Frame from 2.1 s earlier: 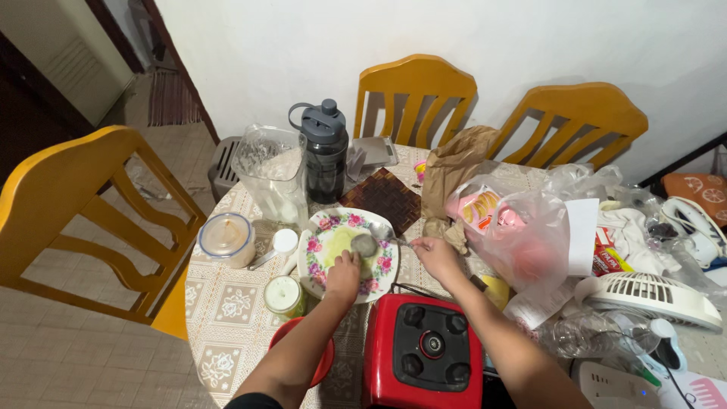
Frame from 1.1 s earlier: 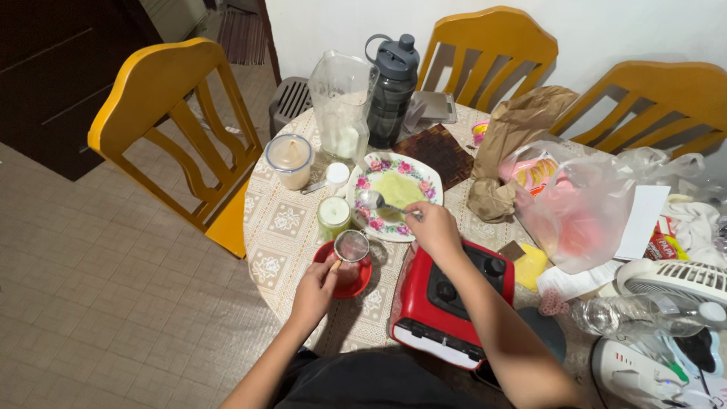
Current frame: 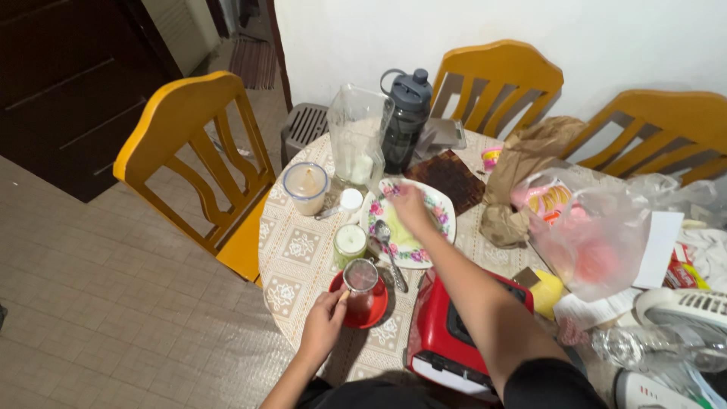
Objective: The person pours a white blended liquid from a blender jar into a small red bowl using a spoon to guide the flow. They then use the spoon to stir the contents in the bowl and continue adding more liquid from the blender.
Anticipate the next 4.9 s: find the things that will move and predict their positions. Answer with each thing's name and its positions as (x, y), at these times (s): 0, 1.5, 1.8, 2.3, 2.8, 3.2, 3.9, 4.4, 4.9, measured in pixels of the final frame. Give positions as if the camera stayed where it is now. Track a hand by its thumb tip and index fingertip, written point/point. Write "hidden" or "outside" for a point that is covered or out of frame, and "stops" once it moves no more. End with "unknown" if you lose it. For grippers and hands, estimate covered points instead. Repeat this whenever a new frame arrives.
small metal mesh strainer: (359, 277) (364, 259) (360, 275) stops
clear blender jar: (359, 139) (388, 175) (409, 235) (403, 237) (405, 230) stops
left hand: (344, 302)/(345, 290) (346, 280)/(350, 274) (345, 295)/(347, 287) (348, 292)/(347, 283) (346, 293)/(346, 280) (343, 297)/(345, 287) stops
right hand: (387, 193)/(397, 189) (439, 185)/(435, 182) (441, 225)/(451, 217) (419, 226)/(428, 212) (408, 228)/(422, 215) (411, 226)/(426, 213) (413, 224)/(429, 212) (411, 226)/(428, 214) (411, 232)/(428, 219)

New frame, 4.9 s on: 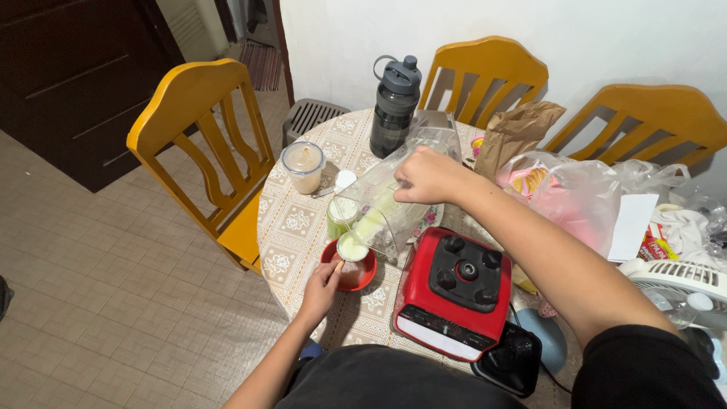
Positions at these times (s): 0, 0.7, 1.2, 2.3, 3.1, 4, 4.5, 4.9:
metal spoon: (386, 240) (386, 240) (386, 240) (386, 240) (385, 235) (405, 197) (371, 239) (370, 246)
clear blender jar: (395, 198) (394, 197) (392, 153) (345, 108) (351, 116) stops
right hand: (399, 197)/(414, 187) (407, 184)/(411, 173) (432, 136)/(427, 143) (362, 128)/(357, 135) (388, 237)/(390, 237) (420, 216)/(415, 204) (395, 253)/(387, 244) (387, 259)/(385, 253)

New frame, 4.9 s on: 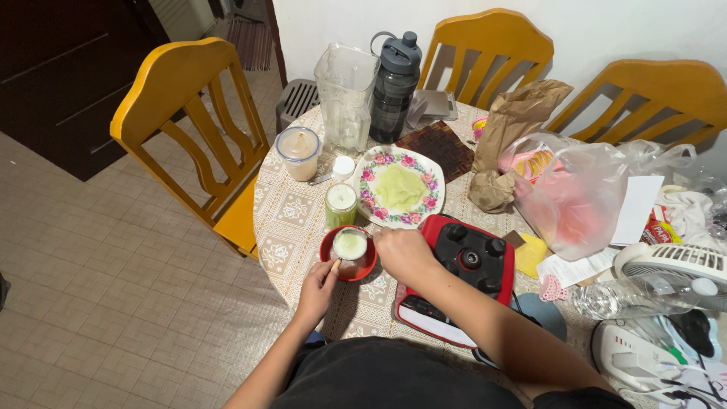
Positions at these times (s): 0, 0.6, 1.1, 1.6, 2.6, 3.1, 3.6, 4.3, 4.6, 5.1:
right hand: (386, 248)/(384, 243) (390, 257)/(387, 252) (385, 244)/(387, 239) (388, 251)/(383, 247) (389, 249)/(384, 236) (391, 249)/(386, 245) (402, 244)/(392, 234) (385, 250)/(381, 246) (396, 249)/(391, 243) (400, 245)/(391, 233)

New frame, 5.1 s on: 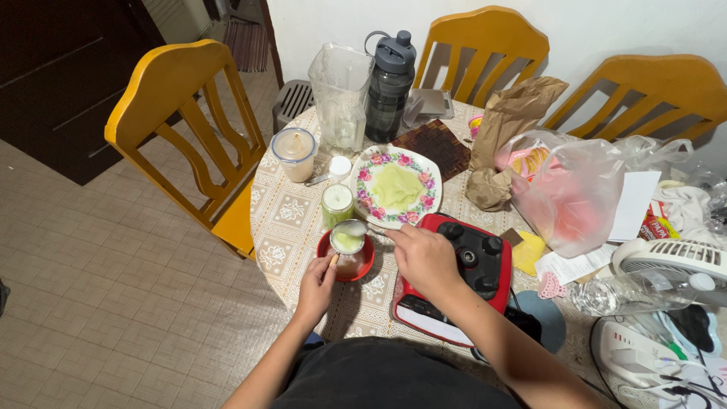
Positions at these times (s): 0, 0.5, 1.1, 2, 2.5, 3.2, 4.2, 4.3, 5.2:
metal spoon: (374, 231) (372, 239) (371, 238) (372, 245) (373, 234) (373, 239) (372, 239) (372, 239) (360, 226)
right hand: (397, 245)/(388, 233) (390, 247)/(384, 240) (389, 247)/(384, 241) (387, 245)/(383, 244) (390, 246)/(383, 238) (389, 247)/(384, 242) (389, 244)/(383, 243) (389, 243)/(382, 241) (379, 239)/(378, 230)

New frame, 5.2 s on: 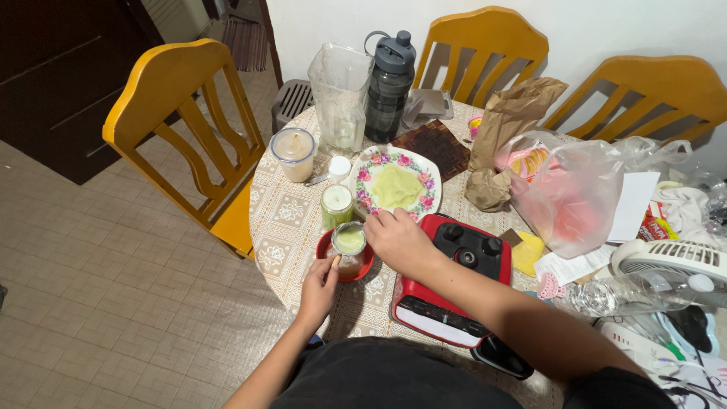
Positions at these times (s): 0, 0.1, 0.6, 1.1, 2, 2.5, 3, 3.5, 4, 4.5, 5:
metal spoon: (360, 227) (359, 227) (371, 246) (369, 231) (366, 247) (365, 224) (368, 235) (372, 234) (363, 224) (369, 243) (373, 230)
right hand: (379, 240)/(378, 231) (379, 241)/(380, 234) (387, 246)/(382, 244) (389, 251)/(382, 236) (384, 254)/(379, 248) (388, 243)/(379, 226) (384, 243)/(387, 242) (389, 244)/(383, 237) (389, 244)/(379, 226) (383, 247)/(379, 243) (393, 241)/(386, 233)

